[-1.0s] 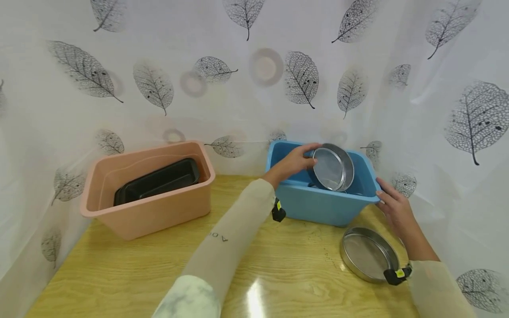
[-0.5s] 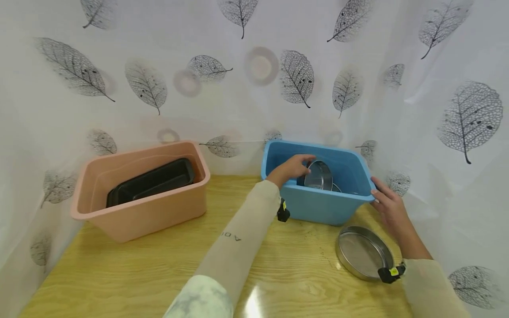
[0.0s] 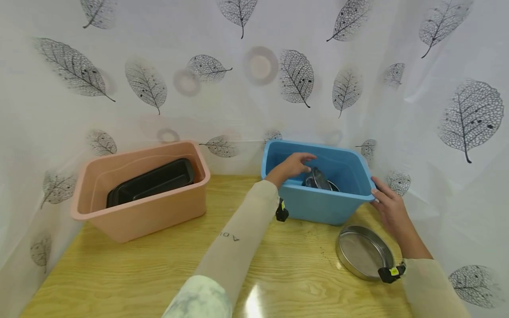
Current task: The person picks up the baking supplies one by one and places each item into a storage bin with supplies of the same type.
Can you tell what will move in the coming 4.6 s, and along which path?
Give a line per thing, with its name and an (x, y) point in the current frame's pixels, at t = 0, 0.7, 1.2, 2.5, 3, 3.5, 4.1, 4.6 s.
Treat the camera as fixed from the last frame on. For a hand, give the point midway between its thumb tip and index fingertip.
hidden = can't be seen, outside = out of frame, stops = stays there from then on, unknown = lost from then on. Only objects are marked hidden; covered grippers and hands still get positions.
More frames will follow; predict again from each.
left hand: (314, 163) (321, 159) (328, 168) (344, 225) (340, 230) (348, 238) (351, 241) (353, 247)

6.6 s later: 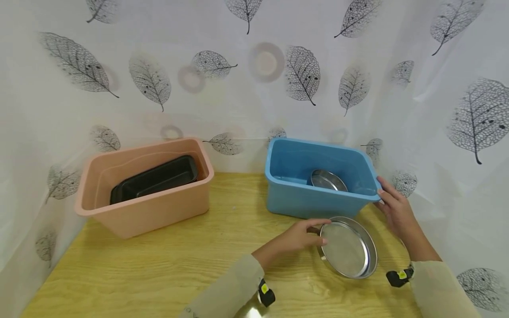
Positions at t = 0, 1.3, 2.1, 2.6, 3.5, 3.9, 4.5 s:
large round metal cake pan: (348, 247) (346, 201) (328, 163) (325, 162) (319, 173) (331, 180) (331, 180)
left hand: (330, 231) (320, 185) (309, 150) (309, 149) (311, 160) (310, 159) (312, 155)

